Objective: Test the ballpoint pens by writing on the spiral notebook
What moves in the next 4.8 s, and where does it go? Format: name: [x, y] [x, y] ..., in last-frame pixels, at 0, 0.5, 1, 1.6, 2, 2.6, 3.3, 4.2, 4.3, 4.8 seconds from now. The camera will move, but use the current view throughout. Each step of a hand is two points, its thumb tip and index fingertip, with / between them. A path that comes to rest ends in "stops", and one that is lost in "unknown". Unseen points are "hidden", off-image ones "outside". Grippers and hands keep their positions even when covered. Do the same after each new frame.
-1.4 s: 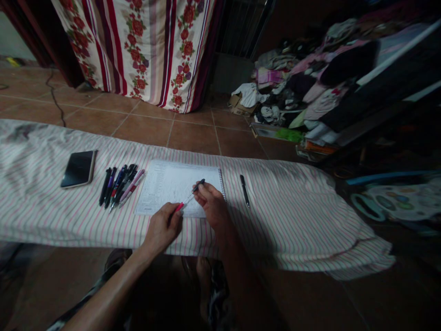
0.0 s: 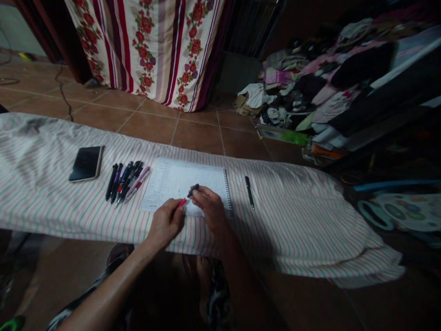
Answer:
black pen grip section: [194, 188] [191, 190] [190, 191] [190, 195] [192, 199] [194, 205] [191, 205] [191, 196] [192, 195] [188, 194]
right hand: [193, 190]/[192, 188] [190, 193]/[190, 190] [189, 194]/[190, 189] [188, 199]/[190, 195] [190, 203]/[191, 200] [187, 202]/[194, 215] [193, 190]/[197, 215] [188, 197]/[192, 197] [186, 197]/[193, 197] [191, 193]/[187, 189]

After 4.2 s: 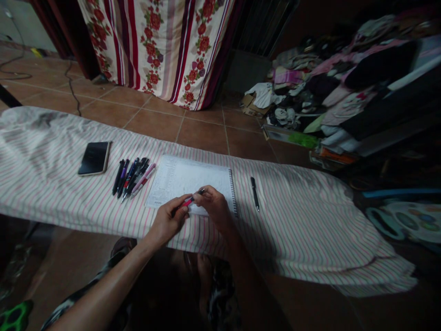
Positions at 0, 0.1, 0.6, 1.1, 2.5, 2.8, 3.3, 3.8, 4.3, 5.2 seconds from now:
left hand: [189, 208]/[191, 196] [189, 208]/[192, 196] [189, 206]/[192, 196] [191, 208]/[192, 196] [193, 208]/[194, 197] [191, 207]/[191, 198] [191, 207]/[191, 202] [192, 206]/[192, 202] [193, 205]/[193, 204] [196, 206]/[196, 205]
right hand: [194, 196]/[198, 196] [192, 196]/[199, 196] [197, 192]/[192, 187] [193, 195]/[197, 198] [195, 195]/[197, 198] [197, 196]/[192, 190] [196, 195]/[192, 190] [195, 194]/[192, 193] stops

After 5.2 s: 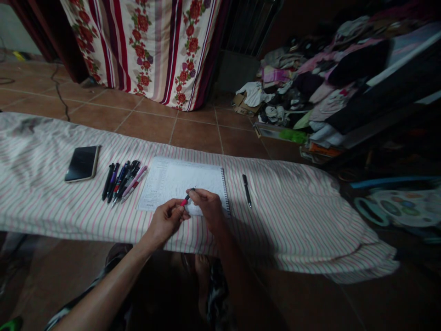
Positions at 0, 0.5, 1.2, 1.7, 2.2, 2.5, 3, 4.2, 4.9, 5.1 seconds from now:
small silver pen tip cone: hidden hidden [205, 192] [205, 193] [206, 184] [206, 182] [204, 182] [200, 187] [199, 191] [199, 191]
right hand: [189, 192]/[187, 193] [191, 192]/[191, 186] [210, 192]/[205, 189] [205, 194]/[202, 193] [208, 186]/[205, 182] [208, 184]/[208, 182] [206, 184]/[206, 182] [203, 185]/[202, 185] stops

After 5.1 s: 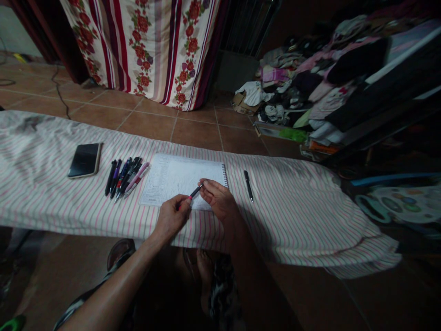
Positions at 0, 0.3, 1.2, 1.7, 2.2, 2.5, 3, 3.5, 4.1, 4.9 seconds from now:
left hand: [191, 201]/[192, 203] [190, 201]/[190, 202] [188, 200]/[189, 203] [187, 201]/[188, 202] [187, 200]/[188, 203] [186, 200]/[187, 203] [186, 200]/[188, 203] [185, 200]/[186, 200] stops
right hand: [204, 181]/[203, 181] [202, 183]/[200, 183] [200, 185]/[198, 184] [198, 186]/[197, 184] [198, 185]/[196, 184] [198, 186]/[196, 184] [198, 186]/[195, 182] [197, 187]/[195, 182] [196, 187]/[195, 185] [193, 184]/[197, 190]

